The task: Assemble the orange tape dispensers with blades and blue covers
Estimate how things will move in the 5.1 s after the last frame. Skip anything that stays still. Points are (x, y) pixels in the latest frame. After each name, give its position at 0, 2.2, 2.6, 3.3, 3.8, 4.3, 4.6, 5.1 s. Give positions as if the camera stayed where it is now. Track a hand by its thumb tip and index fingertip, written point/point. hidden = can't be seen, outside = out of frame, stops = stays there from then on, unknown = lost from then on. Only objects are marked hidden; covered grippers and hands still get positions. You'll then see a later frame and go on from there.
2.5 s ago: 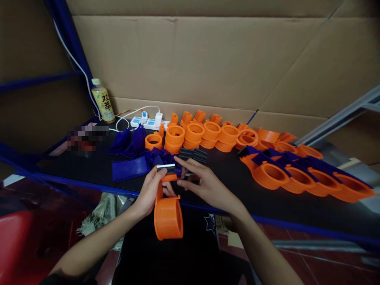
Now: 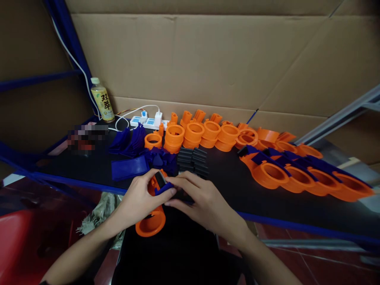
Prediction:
orange tape dispenser body: (151, 217) (164, 199) (169, 199) (169, 205) (167, 212) (168, 216) (170, 210) (180, 195)
small blue side cap: (164, 188) (148, 167) (153, 168) (159, 183) (164, 195) (165, 205) (168, 195) (160, 167)
blue plastic cover: (129, 166) (170, 176) (175, 181) (179, 189) (182, 207) (183, 213) (184, 204) (180, 172)
left hand: (173, 189)/(168, 181) (149, 162)/(157, 158) (156, 169)/(158, 161) (171, 185)/(168, 167) (175, 200)/(174, 168) (176, 213)/(177, 174) (181, 202)/(175, 169) (169, 173)/(167, 163)
right hand: (172, 200)/(166, 181) (178, 198)/(174, 179) (182, 192)/(178, 176) (181, 193)/(182, 186) (183, 189)/(182, 182) (184, 193)/(183, 191) (185, 186)/(182, 180) (180, 211)/(189, 180)

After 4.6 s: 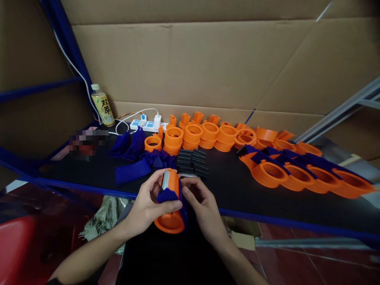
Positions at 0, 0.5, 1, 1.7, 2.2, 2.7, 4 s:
orange tape dispenser body: (170, 211) (178, 195) (223, 167) (244, 166) (244, 167) (244, 168) (245, 171)
small blue side cap: (167, 196) (159, 169) (209, 138) (235, 149) stops
blue plastic cover: (183, 204) (179, 174) (226, 148) (251, 152) (250, 153) (251, 153) (250, 158)
left hand: (180, 202)/(175, 171) (169, 174)/(166, 166) (178, 186)/(173, 162) (186, 194)/(190, 188) stops
right hand: (185, 187)/(182, 182) (180, 212)/(187, 180) (217, 179)/(236, 155) (239, 169)/(254, 159) (238, 169)/(254, 159) (238, 170)/(250, 160) (154, 144)/(150, 142)

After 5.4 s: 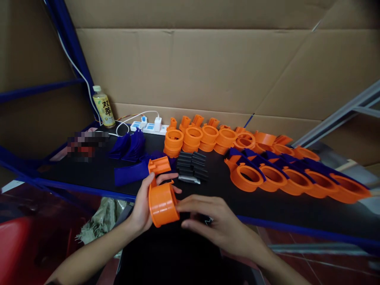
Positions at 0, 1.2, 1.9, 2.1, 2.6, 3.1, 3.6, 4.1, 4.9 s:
orange tape dispenser body: (162, 197) (167, 206) (168, 212) (168, 211) (168, 208) (168, 208) (171, 209) (167, 211) (160, 217)
serrated metal blade: (189, 179) (187, 178) (178, 171) (176, 169) (178, 169) (176, 168) (170, 167) (167, 169) (168, 172)
black roller: (200, 155) (200, 155) (200, 155) (200, 155) (199, 153) (199, 152) (172, 172) (165, 174) (170, 178)
left hand: (154, 171)/(174, 173) (168, 175)/(170, 173) (176, 180)/(176, 175) (174, 179)/(174, 175) (172, 176)/(174, 175) (172, 176)/(173, 175) (174, 180)/(172, 173) (169, 174)/(168, 173) (169, 173)/(164, 177)
right hand: (184, 215)/(176, 208) (195, 177)/(194, 177) (185, 173)/(184, 175) (182, 171)/(180, 172) (206, 155)/(202, 153) (205, 153)/(201, 152) (184, 176)/(177, 171) (177, 179)/(170, 175) (156, 156)/(152, 145)

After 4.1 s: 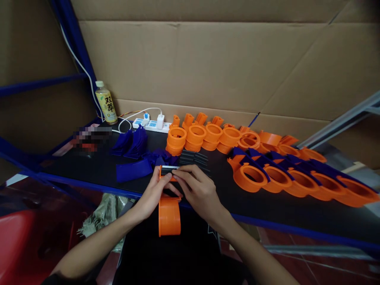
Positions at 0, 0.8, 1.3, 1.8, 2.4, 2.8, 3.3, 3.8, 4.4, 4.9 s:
orange tape dispenser body: (169, 209) (162, 214) (163, 212) (166, 210) (165, 213) (156, 210) (164, 217) (170, 223) (172, 222) (163, 218)
serrated metal blade: (169, 167) (171, 171) (168, 169) (165, 166) (165, 168) (166, 168) (166, 169) (168, 172) (170, 172) (168, 180)
black roller: (168, 172) (172, 176) (170, 174) (167, 170) (165, 172) (166, 170) (166, 174) (168, 178) (169, 179) (163, 184)
small blue side cap: (161, 158) (161, 155) (163, 148) (182, 168) (175, 175) (175, 173) (177, 177) (179, 182) (182, 182) (169, 196)
left hand: (172, 173)/(170, 171) (171, 171)/(167, 175) (167, 168)/(166, 172) (163, 165)/(167, 171) (171, 174)/(168, 174) (160, 167)/(173, 177) (173, 179)/(172, 177) (173, 183)/(172, 180) (173, 186)/(174, 175) (181, 196)/(173, 170)
right hand: (180, 177)/(173, 174) (158, 154)/(154, 143) (157, 146)/(155, 141) (186, 169)/(181, 159) (180, 181)/(175, 170) (180, 183)/(177, 169) (181, 184)/(176, 172) (185, 189)/(180, 180) (185, 189)/(182, 172) (176, 205)/(172, 183)

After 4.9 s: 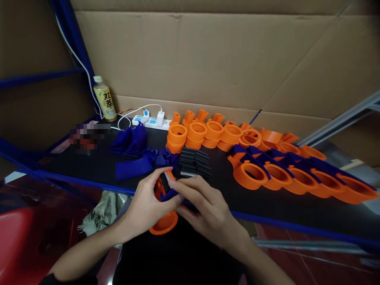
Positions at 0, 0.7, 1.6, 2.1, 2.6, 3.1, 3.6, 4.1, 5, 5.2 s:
orange tape dispenser body: (164, 217) (165, 242) (168, 219) (173, 207) (173, 205) (174, 205) (176, 215) (174, 218) (151, 189) (150, 167)
serrated metal blade: (169, 178) (178, 203) hidden hidden hidden hidden hidden (164, 184) hidden hidden
black roller: (164, 183) (173, 205) hidden hidden hidden hidden hidden hidden hidden hidden
small blue side cap: (170, 195) (174, 222) (148, 184) (159, 175) (157, 173) (158, 174) (163, 189) (164, 203) (139, 165) (138, 137)
blue plastic cover: (134, 168) (134, 167) (183, 147) (188, 174) (184, 186) (183, 186) (189, 202) (188, 213) (155, 153) (150, 144)
left hand: (182, 194)/(174, 168) (190, 235)/(192, 198) (151, 175)/(166, 158) (159, 167)/(162, 156) (155, 164)/(156, 154) (154, 166)/(157, 155) (174, 192)/(165, 158) (179, 212)/(171, 160) (150, 161)/(138, 145) (125, 150)/(125, 138)
right hand: (178, 204)/(173, 182) (147, 176)/(143, 170) (202, 151)/(194, 136) (189, 189)/(193, 177) (184, 197)/(182, 170) (184, 196)/(182, 170) (191, 190)/(184, 181) (188, 190)/(187, 192) (153, 207)/(152, 170) (150, 179)/(152, 141)

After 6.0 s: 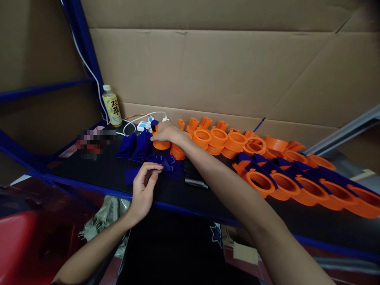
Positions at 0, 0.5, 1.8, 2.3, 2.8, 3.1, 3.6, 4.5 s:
orange tape dispenser body: (161, 142) (160, 146) (159, 146) (158, 149) (160, 144) stops
left hand: (157, 169)/(162, 168) (159, 170)/(164, 170) (163, 172)/(169, 175) stops
right hand: (151, 139)/(158, 134) (152, 145)/(158, 140) (142, 135)/(146, 125) (148, 128)/(147, 118) (144, 135)/(144, 127) (157, 137)/(159, 135) (224, 179)/(221, 175) (188, 182)/(185, 181)

